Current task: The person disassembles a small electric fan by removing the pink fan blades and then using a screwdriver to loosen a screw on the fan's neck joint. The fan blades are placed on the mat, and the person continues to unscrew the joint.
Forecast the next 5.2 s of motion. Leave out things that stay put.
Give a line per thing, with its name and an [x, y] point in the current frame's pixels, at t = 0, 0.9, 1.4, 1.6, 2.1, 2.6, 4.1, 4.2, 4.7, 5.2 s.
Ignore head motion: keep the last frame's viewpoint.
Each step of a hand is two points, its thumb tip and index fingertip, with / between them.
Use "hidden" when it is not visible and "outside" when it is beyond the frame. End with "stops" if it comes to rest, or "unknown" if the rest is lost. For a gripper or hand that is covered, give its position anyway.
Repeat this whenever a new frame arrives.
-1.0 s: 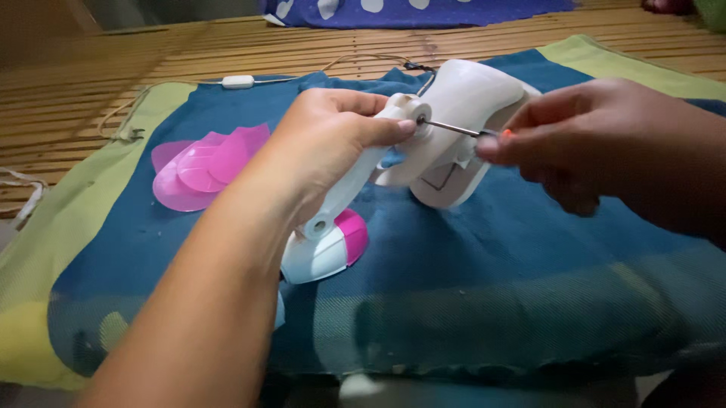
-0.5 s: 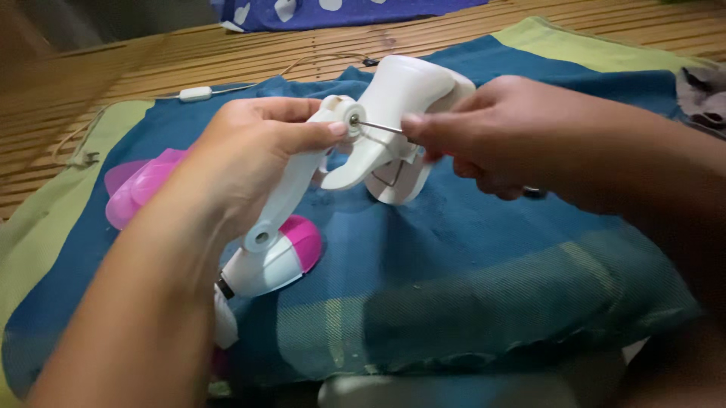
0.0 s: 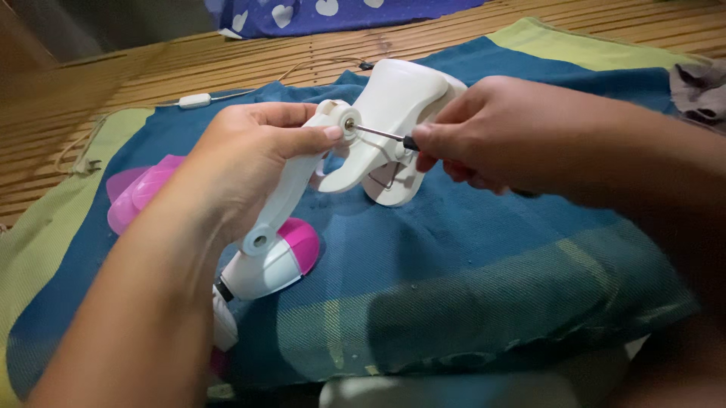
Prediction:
orange-handled screwdriver: [424, 145] [422, 151] [441, 134] [444, 156] [425, 176] [430, 161] [426, 171] [430, 171] stops
left hand: [335, 131]/[334, 117] [335, 132]/[333, 114] [336, 137]/[332, 117] [337, 130]/[338, 115] [339, 138]/[326, 117] stops
right hand: [415, 140]/[432, 171] [397, 145]/[409, 176] [422, 131]/[417, 128] [426, 157]/[425, 162] [419, 185]/[437, 211] [418, 163]/[442, 198] [406, 157]/[419, 200] [411, 158]/[425, 197] [409, 151]/[434, 196] [409, 161]/[426, 200]

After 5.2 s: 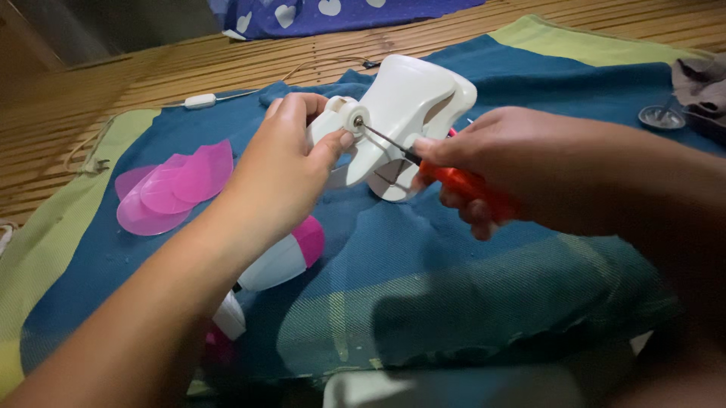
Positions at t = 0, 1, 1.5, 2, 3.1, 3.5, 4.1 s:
orange-handled screwdriver: [433, 169] [420, 116] [414, 104] [389, 122] [409, 126] [412, 122] [427, 119]
small metal screw: [358, 121] [360, 120] [362, 121] [363, 123] [369, 121] [376, 121] [387, 131]
left hand: [347, 134]/[327, 109] [345, 134]/[328, 107] [350, 133]/[331, 110] [352, 136]/[333, 112] [355, 125]/[360, 114] [360, 126]/[360, 111] [351, 125]/[349, 108]
right hand: [411, 155]/[429, 194] [381, 110]/[363, 136] [372, 115]/[361, 139] [356, 129]/[372, 128] [372, 136]/[384, 126] [377, 131]/[382, 142] [381, 138]/[398, 138]

